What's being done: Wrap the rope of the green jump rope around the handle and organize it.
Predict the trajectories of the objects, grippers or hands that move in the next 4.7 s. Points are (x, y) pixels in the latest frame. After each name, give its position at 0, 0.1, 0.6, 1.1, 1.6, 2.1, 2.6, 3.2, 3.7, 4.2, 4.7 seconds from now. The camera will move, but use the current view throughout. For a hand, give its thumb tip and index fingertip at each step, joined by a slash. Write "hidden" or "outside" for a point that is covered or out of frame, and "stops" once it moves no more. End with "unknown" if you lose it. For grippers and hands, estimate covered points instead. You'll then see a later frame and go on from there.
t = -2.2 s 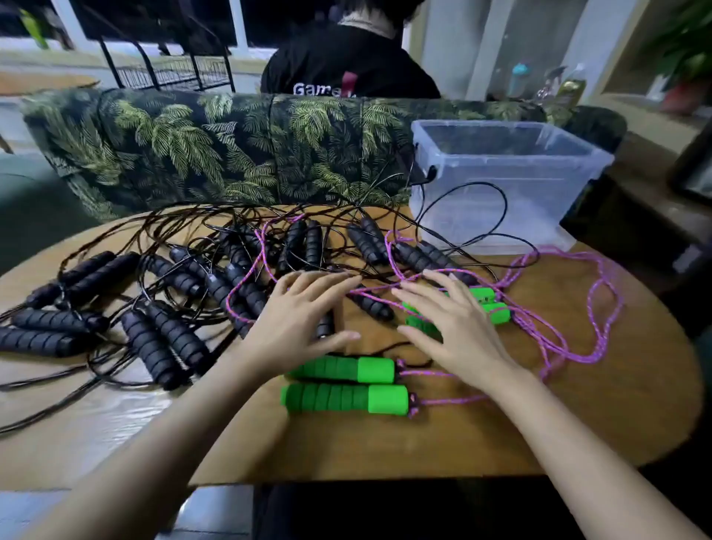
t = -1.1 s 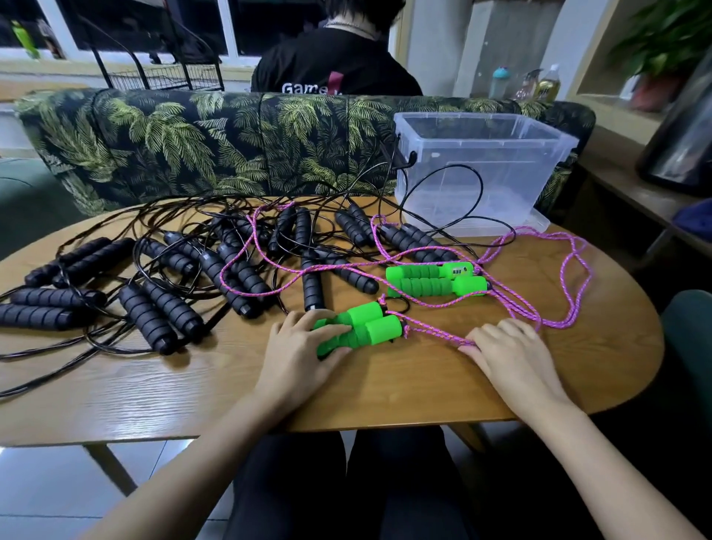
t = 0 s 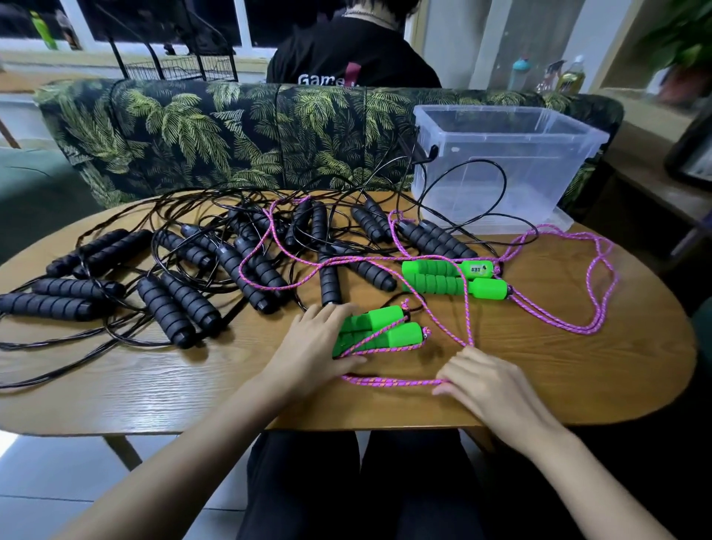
green-handled jump rope with pink cord: (369, 333) (368, 332) (381, 321) (374, 303) (372, 268) (371, 274) (377, 309) (357, 279) (350, 251) (343, 246) (358, 262)
left hand: (367, 357)/(357, 309) (368, 357)/(354, 315) (371, 348)/(363, 298) (367, 339)/(346, 263) (387, 303)/(349, 244) (379, 304)/(354, 261) (373, 335)/(372, 279) (356, 311)/(334, 264) (363, 284)/(339, 248) (351, 279)/(328, 244) (358, 298)/(351, 245)
right hand: (430, 377)/(449, 384) (441, 368)/(459, 375) (452, 323)/(461, 335) (372, 265)/(395, 280) (392, 341)/(389, 337) (391, 349)/(397, 351) (427, 284)/(446, 308) (392, 284)/(388, 291) (377, 336)/(392, 347) (417, 327)/(419, 326) (427, 263)/(449, 285)

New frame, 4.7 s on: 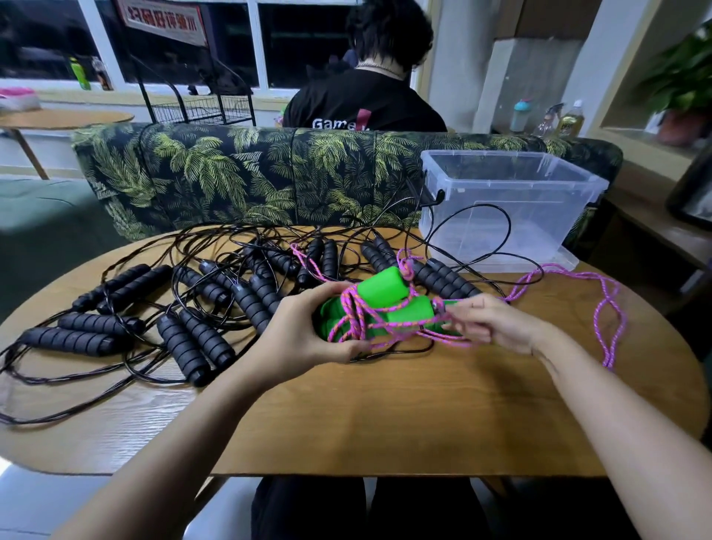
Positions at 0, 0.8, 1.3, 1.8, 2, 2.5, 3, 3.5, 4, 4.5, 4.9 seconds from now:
green-handled jump rope with pink cord: (370, 310) (372, 305) (385, 327) (385, 353) (392, 312) (417, 273) (400, 280) (400, 285) (410, 282) (395, 285) (390, 283)
left hand: (370, 346)/(364, 293) (376, 335)/(360, 297) (381, 356)/(370, 338) (373, 380)/(384, 325) (376, 311)/(346, 250) (415, 285)/(418, 295) (376, 278)/(379, 276) (382, 286)/(382, 281) (391, 288)/(395, 278) (389, 281)/(384, 268) (376, 277)/(371, 265)
right hand: (436, 309)/(457, 330) (390, 347)/(382, 361) (380, 369)/(411, 267) (404, 383)/(387, 326) (401, 338)/(401, 296) (420, 292)/(428, 283) (400, 283)/(399, 280) (405, 291)/(419, 262) (384, 297)/(422, 256) (388, 297)/(399, 266) (401, 290)/(404, 260)

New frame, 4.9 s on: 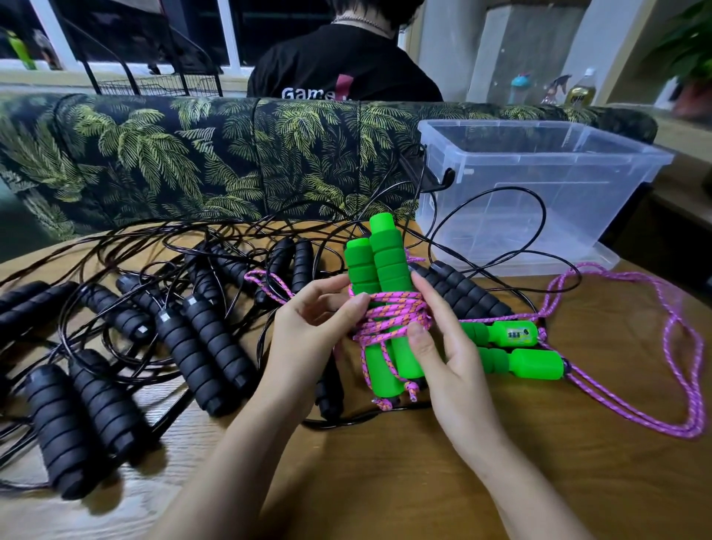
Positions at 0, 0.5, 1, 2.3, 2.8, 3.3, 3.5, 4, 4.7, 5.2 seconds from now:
green-handled jump rope with pink cord: (387, 312) (391, 324) (406, 311) (392, 314) (395, 316) (406, 322) (406, 322) (393, 320) (390, 322) (384, 328)
left hand: (365, 304)/(356, 281) (374, 311)/(364, 288) (403, 335)/(391, 291) (363, 309)/(366, 283) (375, 314)/(364, 289) (390, 328)/(387, 296) (387, 321)/(385, 292) (371, 312)/(377, 277) (373, 303)/(365, 279) (371, 309)/(354, 289)
right hand: (405, 323)/(408, 275) (419, 314)/(411, 277) (385, 340)/(422, 267) (404, 326)/(413, 276) (399, 329)/(432, 267) (371, 356)/(424, 272) (381, 347)/(427, 270) (383, 344)/(411, 286) (388, 338)/(413, 273) (398, 329)/(400, 284)

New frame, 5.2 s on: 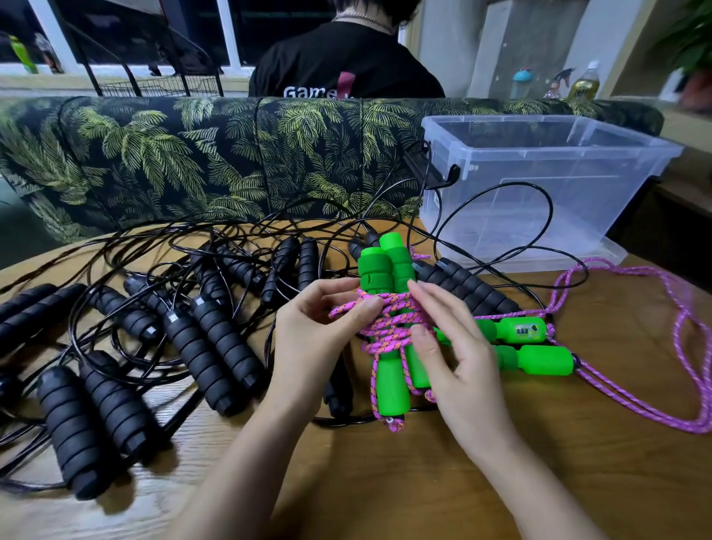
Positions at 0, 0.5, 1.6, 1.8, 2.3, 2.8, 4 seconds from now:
green-handled jump rope with pink cord: (393, 326) (411, 322) (415, 323) (410, 322) (393, 325) (404, 317) (434, 475)
left hand: (380, 306)/(362, 287) (412, 325)/(384, 280) (380, 308)/(378, 273) (363, 292)/(358, 279) (369, 304)/(377, 290) (374, 304)/(369, 286) (441, 429)/(430, 409)
right hand: (407, 326)/(408, 281) (387, 355)/(427, 272) (394, 357)/(425, 278) (387, 356)/(419, 273) (376, 358)/(402, 281) (420, 317)/(430, 264) (449, 438)/(447, 415)

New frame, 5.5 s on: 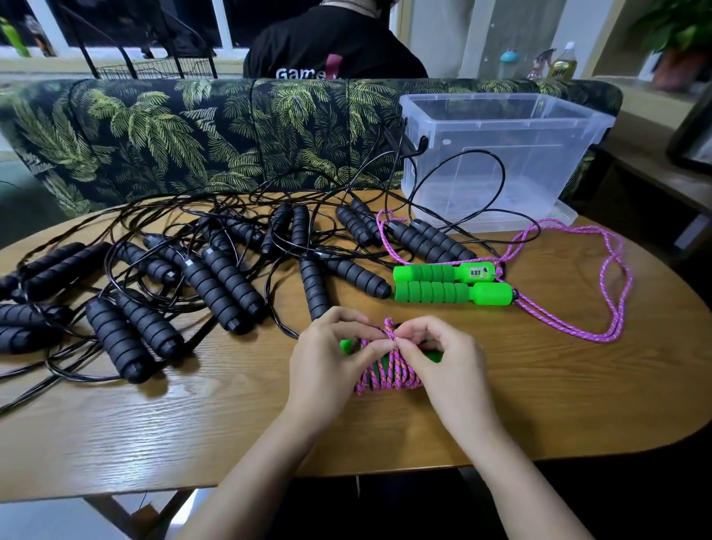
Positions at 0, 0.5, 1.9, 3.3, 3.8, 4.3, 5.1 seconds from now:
green-handled jump rope with pink cord: (387, 363) (386, 362) (380, 363) (384, 365) (381, 371) (410, 250) (594, 261)
green-handled jump rope with pink cord: (451, 283) (451, 283) (451, 283) (451, 283) (451, 283) (451, 283) (424, 279)
left hand: (397, 339)/(390, 332) (385, 344)/(389, 339) (378, 347)/(382, 337) (379, 341)/(370, 349) (362, 379)/(380, 330) (384, 289)/(380, 231) (501, 302)/(471, 302)
right hand: (395, 342)/(394, 340) (395, 343)/(410, 324) (387, 348)/(385, 332) (365, 389)/(373, 315) (373, 394)/(380, 326) (438, 309)/(482, 249) (579, 285)/(632, 238)

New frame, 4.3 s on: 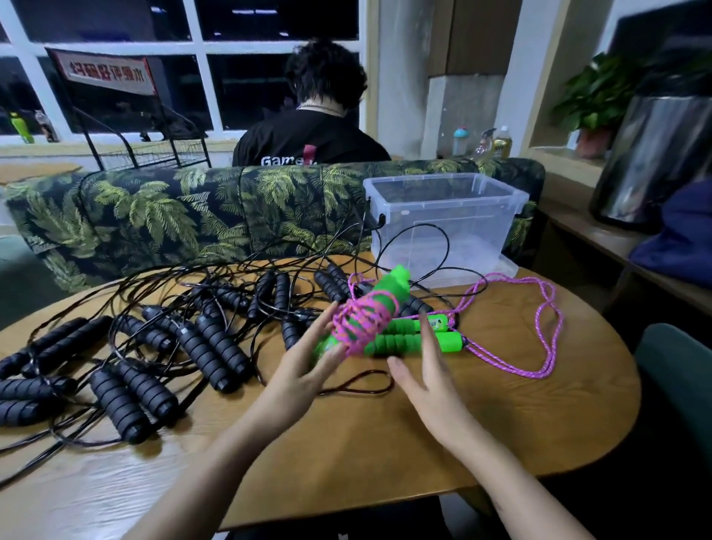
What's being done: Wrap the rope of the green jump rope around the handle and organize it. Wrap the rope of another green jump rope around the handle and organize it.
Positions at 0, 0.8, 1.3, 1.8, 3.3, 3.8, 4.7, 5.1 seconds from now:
green-handled jump rope with pink cord: (363, 314) (524, 307) (553, 301) (541, 296) (529, 302) stops
green-handled jump rope with pink cord: (409, 336) (378, 341) (372, 354) (366, 360) (362, 349) (323, 419) (318, 385) (317, 388)
left hand: (345, 346)/(340, 300) (453, 349)/(431, 350) (508, 362)/(527, 332) (456, 311)/(437, 304) (330, 342)/(343, 320) (309, 455)/(312, 392) (306, 414)/(309, 394) (306, 413)/(310, 391)
right hand: (388, 359)/(420, 309) (513, 330)/(548, 289) (540, 324)/(578, 286) (533, 313)/(563, 277) (406, 355)/(408, 337) (367, 432)/(370, 401) (386, 397)/(401, 402) (312, 446)/(328, 453)

